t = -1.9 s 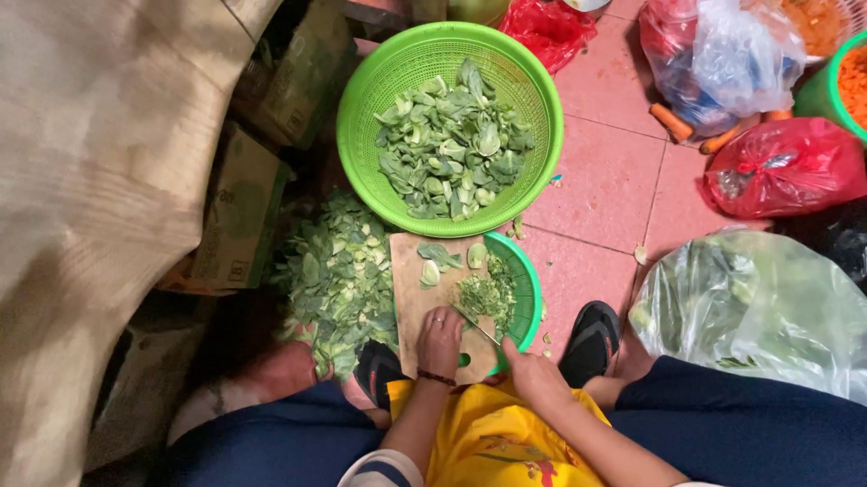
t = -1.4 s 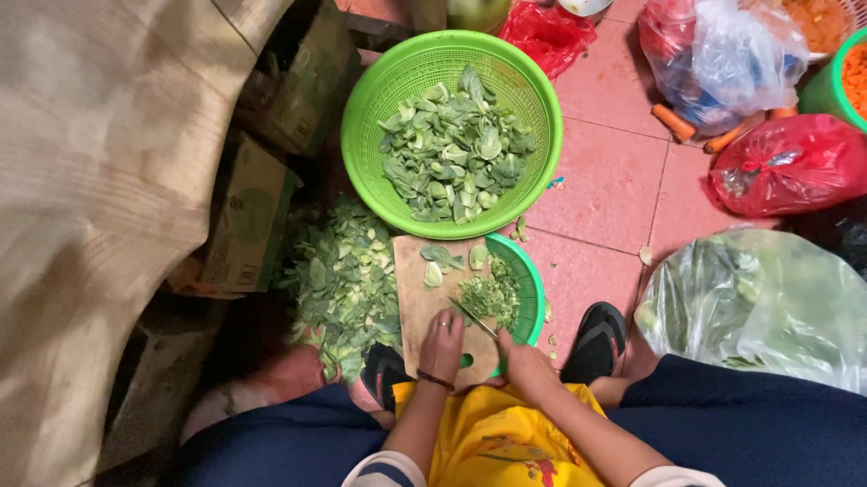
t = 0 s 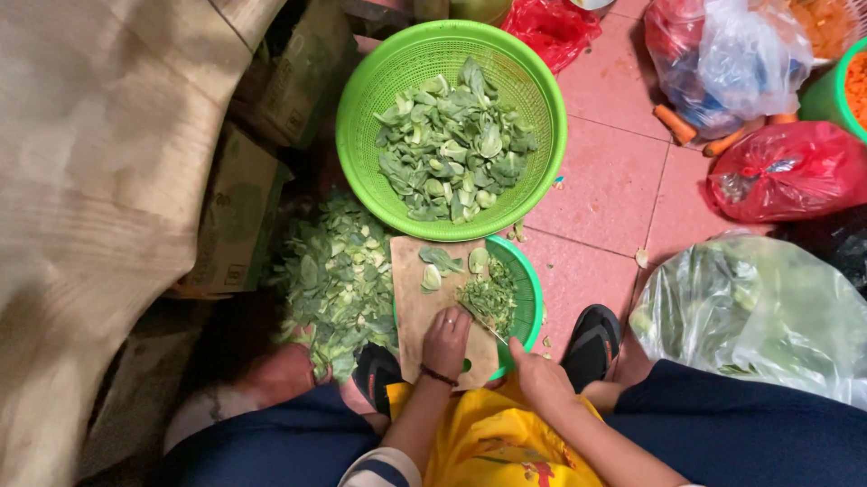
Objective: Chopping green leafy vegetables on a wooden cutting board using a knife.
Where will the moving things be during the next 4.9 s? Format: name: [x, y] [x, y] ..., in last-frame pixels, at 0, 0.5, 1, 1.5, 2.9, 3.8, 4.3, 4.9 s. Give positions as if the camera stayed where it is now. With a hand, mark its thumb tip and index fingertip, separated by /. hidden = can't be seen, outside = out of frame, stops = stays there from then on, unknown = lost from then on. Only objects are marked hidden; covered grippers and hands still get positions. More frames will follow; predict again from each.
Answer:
kitchen knife: [488, 326] [496, 334] [475, 318] [482, 332] [483, 339] [487, 338] [488, 339] [487, 346]
left hand: [468, 322]/[466, 316] [463, 322]/[460, 314] [459, 321]/[459, 316] [461, 323]/[459, 318] [455, 324]/[453, 322] stops
right hand: [519, 367]/[515, 343] [538, 370]/[530, 357] [511, 355]/[505, 337] [504, 377]/[506, 341] [516, 373]/[513, 358] [519, 375]/[515, 357] [524, 373]/[515, 351] [524, 383]/[514, 359]

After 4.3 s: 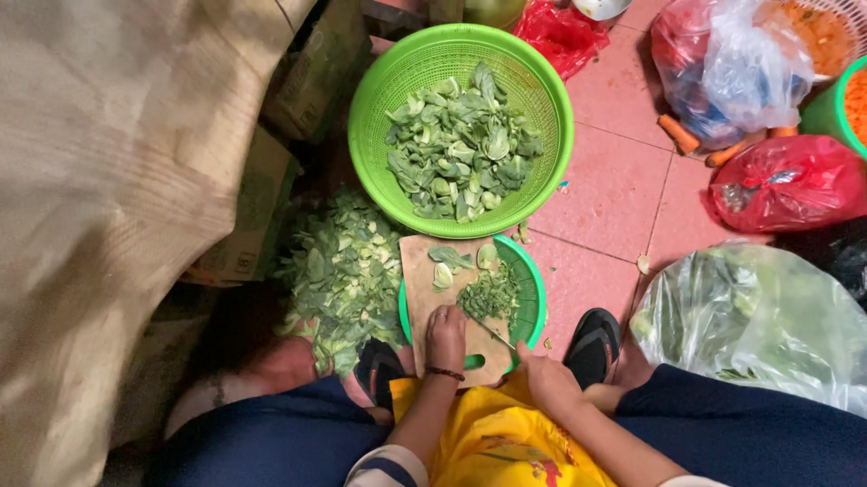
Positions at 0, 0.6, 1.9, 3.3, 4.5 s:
kitchen knife: [494, 334] [493, 342] [555, 317] [525, 327] [526, 326]
small bunch of pale green leaves: [446, 268] [446, 268] [446, 268] [445, 259] [480, 263]
pile of chopped greens: [485, 296] [485, 296] [508, 299] [502, 292] [502, 292]
left hand: [461, 318]/[458, 312] [459, 320]/[455, 314] [499, 282]/[508, 275] [448, 258]/[442, 246] [478, 270]/[482, 259]
right hand: [529, 368]/[520, 347] [529, 379]/[518, 355] [592, 360]/[586, 345] [552, 358]/[554, 345] [553, 357]/[556, 343]

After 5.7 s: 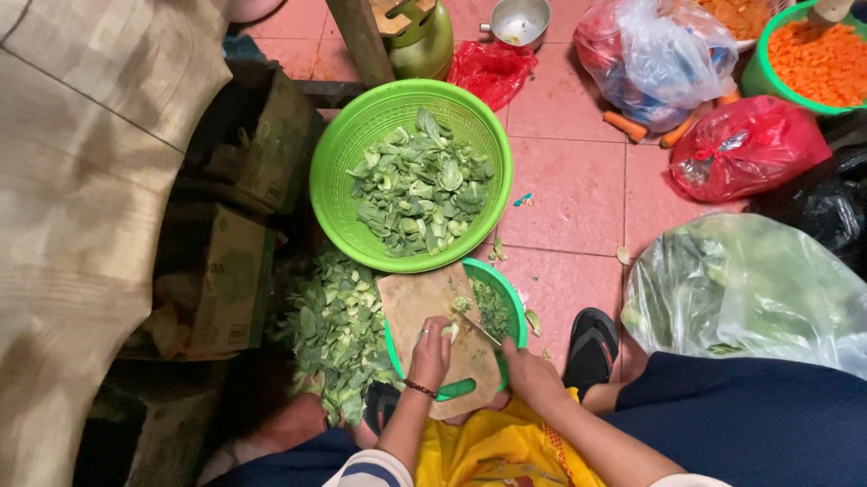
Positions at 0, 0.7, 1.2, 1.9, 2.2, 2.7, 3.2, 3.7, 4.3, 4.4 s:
kitchen knife: [486, 334] [473, 338] [476, 337] [465, 330] [474, 340] stops

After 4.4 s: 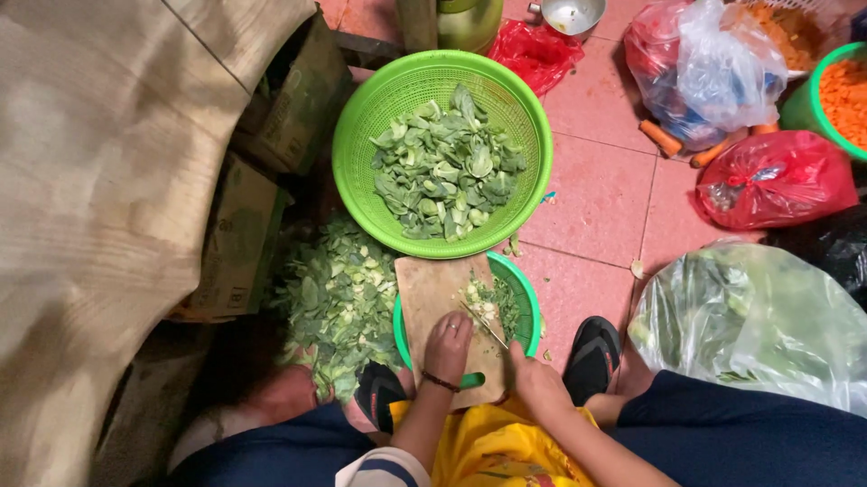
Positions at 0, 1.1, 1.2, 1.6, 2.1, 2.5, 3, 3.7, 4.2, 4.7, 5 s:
kitchen knife: [489, 329] [487, 331] [479, 324] [491, 332] [474, 323] [490, 336] [481, 332] [489, 335] [494, 340] [472, 323] [495, 344]
right hand: [524, 369]/[520, 353] [523, 366]/[515, 348] [514, 359]/[507, 338] [524, 373]/[520, 353] [509, 355]/[500, 334] [522, 374]/[521, 359] [513, 370]/[508, 349] [518, 373]/[518, 359] [524, 375]/[519, 355] [507, 362]/[505, 345] [532, 380]/[526, 364]

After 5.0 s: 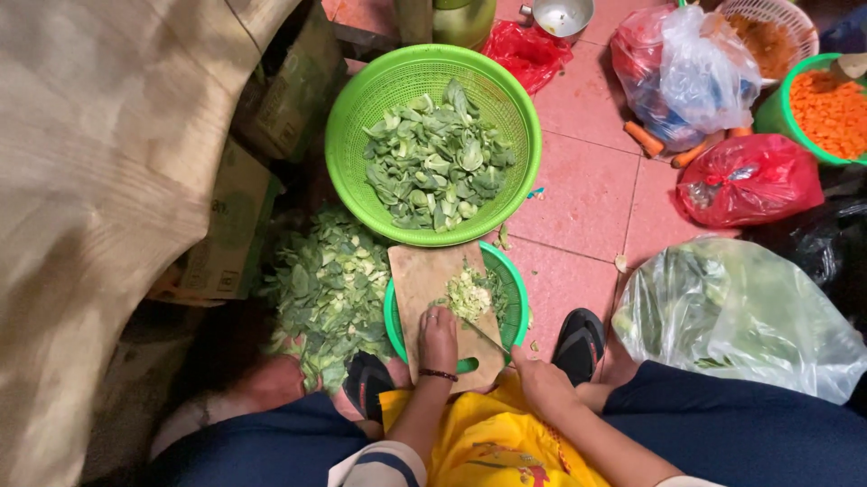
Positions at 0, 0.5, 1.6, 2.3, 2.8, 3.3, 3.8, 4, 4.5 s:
kitchen knife: [488, 338] [477, 333] [478, 343] [531, 319] [535, 325] [497, 338] [486, 316] [480, 314] [499, 319]
wooden cutting board: [443, 318] [443, 318] [443, 318] [443, 318] [443, 318] [437, 323] [399, 335] [391, 343] [392, 341]
pile of chopped greens: [469, 295] [469, 295] [469, 295] [470, 296] [490, 298] [484, 314] stops
left hand: [452, 320]/[449, 313] [451, 321]/[444, 314] [438, 312]/[439, 319] [455, 313]/[450, 289] [477, 306]/[484, 279] [474, 316]/[471, 304] [376, 343]/[366, 333] [367, 351]/[361, 343] [367, 350]/[365, 344]
right hand: [523, 373]/[518, 358] [511, 367]/[504, 351] [514, 374]/[505, 355] [564, 353]/[562, 344] [560, 366]/[563, 349] [506, 360]/[506, 352] [499, 343]/[498, 339] [497, 338]/[494, 330] [509, 338]/[512, 340]

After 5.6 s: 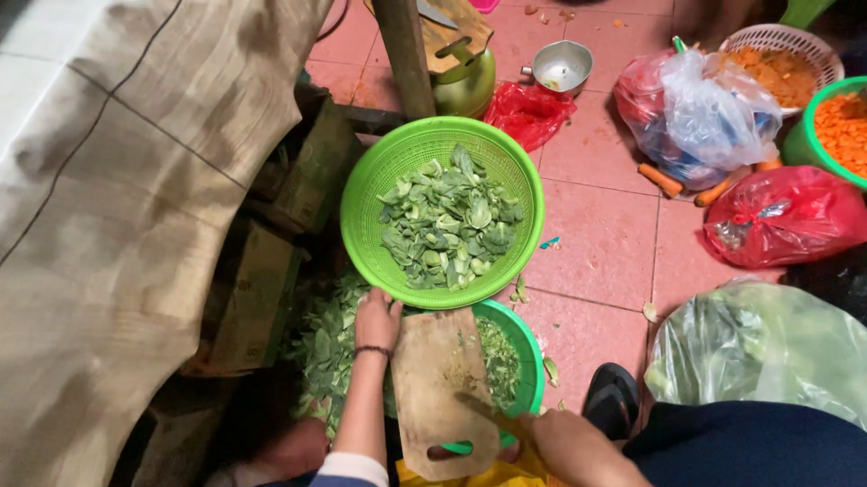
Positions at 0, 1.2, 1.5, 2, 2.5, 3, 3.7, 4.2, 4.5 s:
kitchen knife: [490, 411] [508, 405] [512, 403] [516, 407] [516, 406] [496, 370] [492, 378] [486, 366] [486, 374]
pale green cabbage sprout: hidden hidden hidden [457, 245] [430, 279] [475, 364] [468, 358] stops
left hand: [398, 306]/[385, 299] [466, 255]/[462, 243] [448, 260]/[459, 255] [463, 259]/[463, 239] [447, 288]/[432, 270] [481, 381]/[466, 349] [476, 375]/[465, 355] [467, 371]/[465, 357] [466, 368]/[464, 357]

